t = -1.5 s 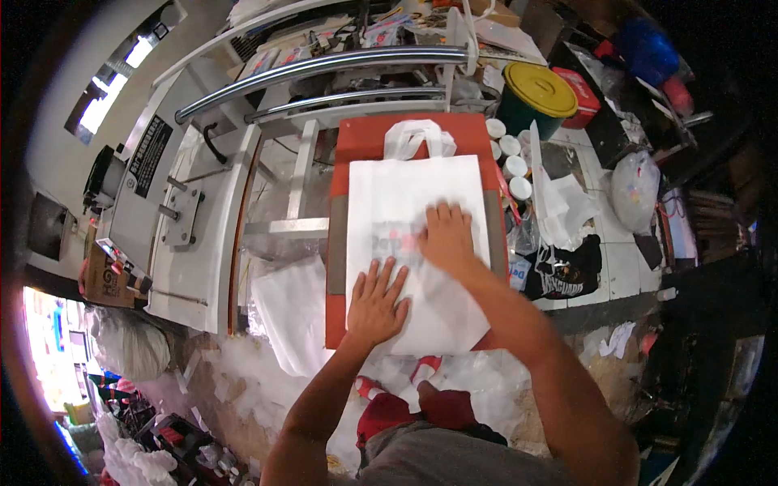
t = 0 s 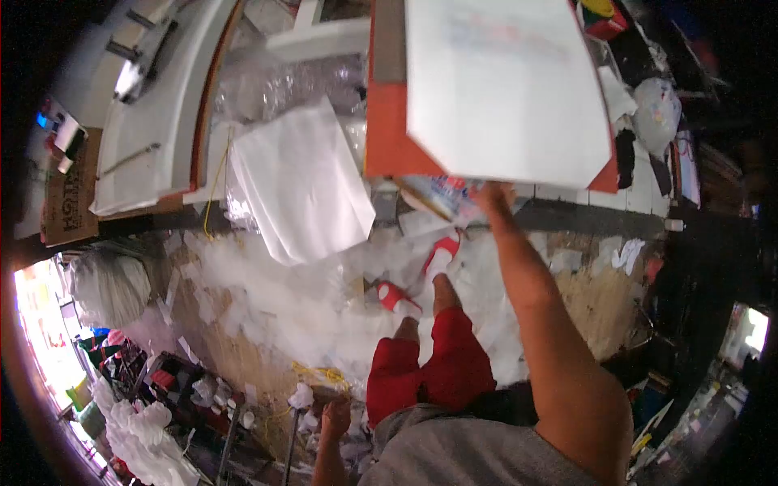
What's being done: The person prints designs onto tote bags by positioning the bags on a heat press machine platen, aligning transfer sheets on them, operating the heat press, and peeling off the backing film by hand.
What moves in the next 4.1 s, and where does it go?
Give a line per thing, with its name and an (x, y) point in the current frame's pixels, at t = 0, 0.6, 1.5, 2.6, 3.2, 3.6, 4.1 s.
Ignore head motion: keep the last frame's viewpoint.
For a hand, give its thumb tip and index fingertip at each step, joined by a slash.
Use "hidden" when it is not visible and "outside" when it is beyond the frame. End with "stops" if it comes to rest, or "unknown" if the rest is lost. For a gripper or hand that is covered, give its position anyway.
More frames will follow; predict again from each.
printed clear transfer film: (452, 194) (484, 194) (498, 66) (494, 44) stops
white heat press head with control panel: (140, 97) (140, 97) (140, 97) (140, 97) (140, 97) (140, 97) (148, 69)
left hand: (345, 405)/(341, 400) (367, 333)/(364, 323) (453, 25)/(435, 14) (459, 45)/(459, 19) (459, 44)/(458, 20) (367, 49)/(367, 29) (87, 131)/(78, 139)
right hand: (471, 186)/(493, 172) (529, 191)/(531, 188) (601, 74)/(610, 55) (570, 81)/(578, 55) (572, 80)/(581, 55) (625, 88)/(636, 72) (600, 284)/(600, 286)

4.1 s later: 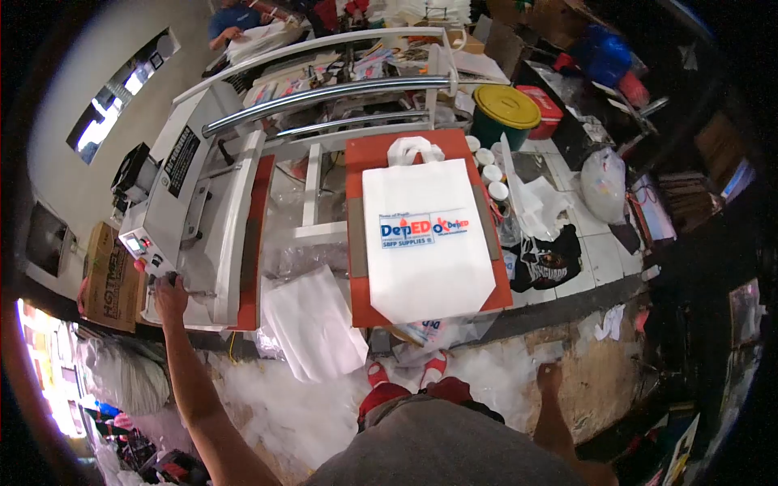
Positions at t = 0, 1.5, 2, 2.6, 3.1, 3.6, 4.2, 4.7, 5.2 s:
white heat press head with control panel: (192, 219) (400, 198) (440, 199) (427, 197) stops
white tote bag: hidden (209, 263) (209, 263) (209, 263) (209, 263) (209, 263) (205, 265) (248, 306) outside
printed clear transfer film: hidden (207, 259) (207, 259) (207, 259) (207, 259) (174, 253) hidden hidden hidden
left hand: (178, 273)/(167, 274) (284, 462)/(286, 467) (260, 413)/(265, 416) (200, 310)/(199, 306) (223, 269)/(221, 262) (154, 250)/(154, 253) (175, 297)/(174, 290) (175, 317)/(173, 310) (337, 461)/(338, 464)
right hand: (543, 362)/(546, 363) (345, 273)/(377, 269) (397, 263)/(424, 260) (270, 287)/(272, 278) (233, 280)/(245, 259) (234, 280)/(244, 261) (226, 297)/(238, 288) (277, 349)/(295, 342) outside

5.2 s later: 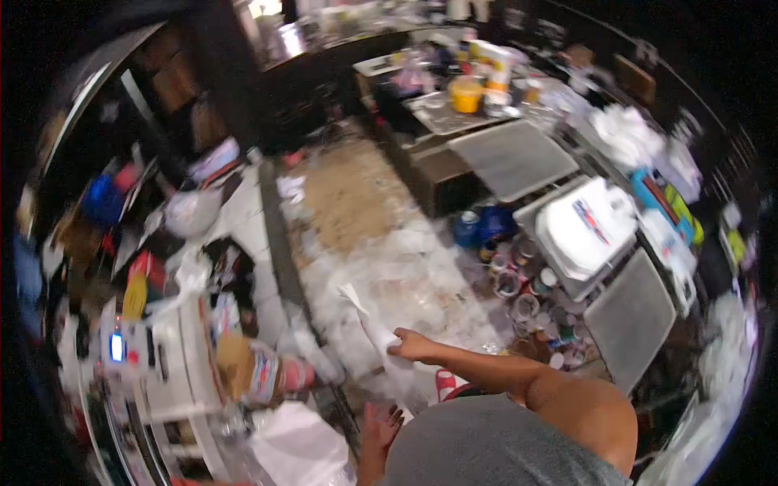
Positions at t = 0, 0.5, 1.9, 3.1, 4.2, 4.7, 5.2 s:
white tote bag: (379, 334) (479, 248) (607, 207) (595, 219) hidden hidden hidden
white tote bag: (298, 443) (298, 443) (298, 443) (298, 443) (294, 449) (254, 465) (327, 471)
left hand: (368, 404)/(381, 402) (445, 278)/(455, 275) (566, 190)/(568, 180) (527, 285)/(526, 290) (456, 466)/(459, 464) outside outside
right hand: (388, 347)/(393, 334) (494, 233)/(496, 234) (613, 248)/(612, 254) (391, 375)/(388, 371) (284, 411)/(277, 399) (252, 437)/(255, 435) (296, 429)/(293, 425)

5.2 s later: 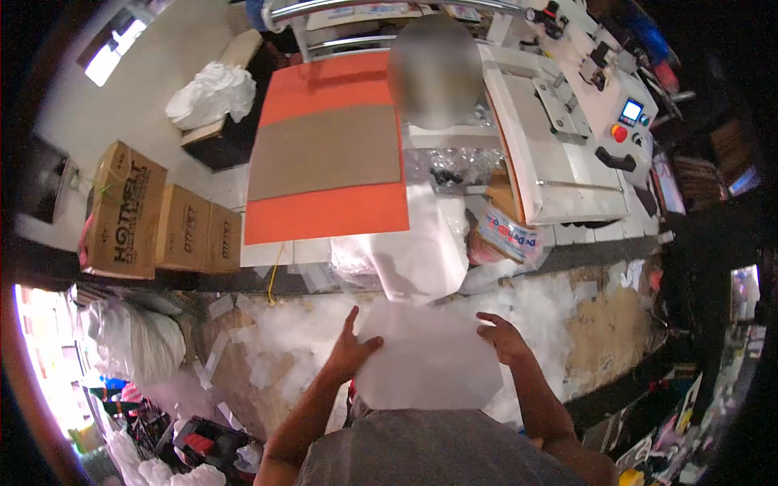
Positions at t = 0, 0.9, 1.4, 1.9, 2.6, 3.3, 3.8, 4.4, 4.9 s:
white tote bag: (428, 358) (320, 155) (318, 156) (320, 159) stops
left hand: (378, 337)/(361, 310) (266, 181)/(265, 165) (262, 185)/(257, 170) (261, 186)/(257, 173) (265, 332)/(267, 338) (349, 332)/(347, 336) (413, 282)/(413, 274) (414, 296)/(415, 279) (285, 166)/(286, 166)
right hand: (483, 327)/(482, 312) (373, 143)/(373, 137) (371, 144)/(374, 137) (373, 146)/(375, 139) (499, 254)/(502, 253) (539, 257)/(545, 252) (546, 251)/(552, 248) (517, 271)/(516, 265) (394, 180)/(399, 158)

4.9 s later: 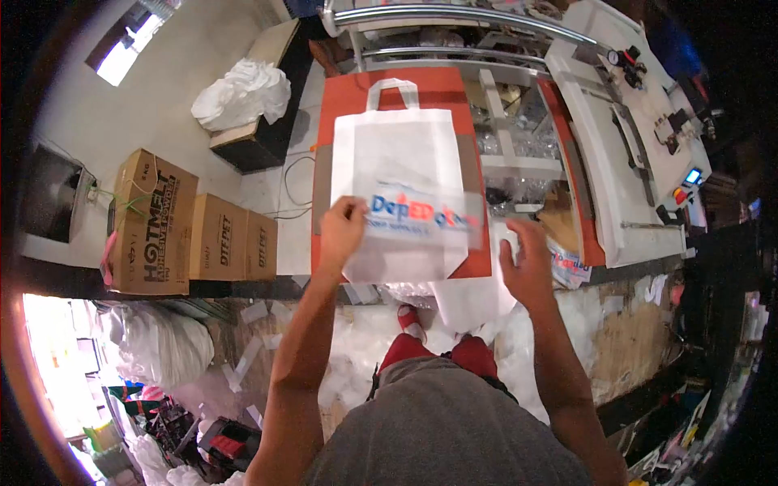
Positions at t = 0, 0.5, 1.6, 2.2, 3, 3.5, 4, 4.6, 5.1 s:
white heat press head with control panel: (632, 158) (632, 158) (632, 158) (632, 158) (613, 135) (538, 145) (418, 151) (377, 154) (377, 154)
printed clear transfer film: (407, 214) (393, 183) (394, 182) (391, 184) (391, 184) (391, 184) hidden hidden hidden
left hand: (365, 205)/(365, 203) (340, 200)/(333, 186) (346, 217)/(346, 200) (279, 282)/(275, 276) (324, 349)/(324, 349) (370, 343)/(366, 342) (434, 411)/(437, 412) (464, 430)/(462, 430) (576, 297)/(575, 294)
right hand: (501, 243)/(507, 220) (440, 214)/(445, 192) (441, 215)/(447, 191) (623, 220)/(635, 215) (629, 197)/(640, 201) (569, 221)/(575, 212) (468, 242)/(464, 210) (561, 312)/(558, 302) (612, 336)/(614, 331)

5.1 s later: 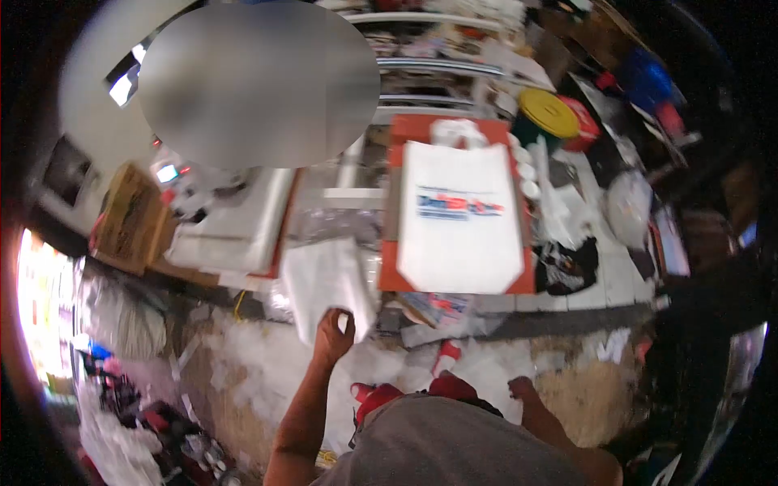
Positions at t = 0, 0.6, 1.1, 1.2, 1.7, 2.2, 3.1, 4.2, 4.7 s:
printed clear transfer film: (459, 205) (459, 205) (459, 205) (459, 205) (349, 213) hidden hidden hidden hidden
left hand: (349, 316)/(347, 312) (507, 222)/(502, 213) (510, 220)/(503, 213) (505, 218)/(498, 214) (312, 178)/(305, 185) (437, 178)/(427, 168) (377, 283)/(372, 281) (428, 212)/(422, 211) (419, 221)/(421, 212)
right hand: (511, 393)/(514, 387) (547, 302)/(550, 299) (514, 242)/(517, 234) stops

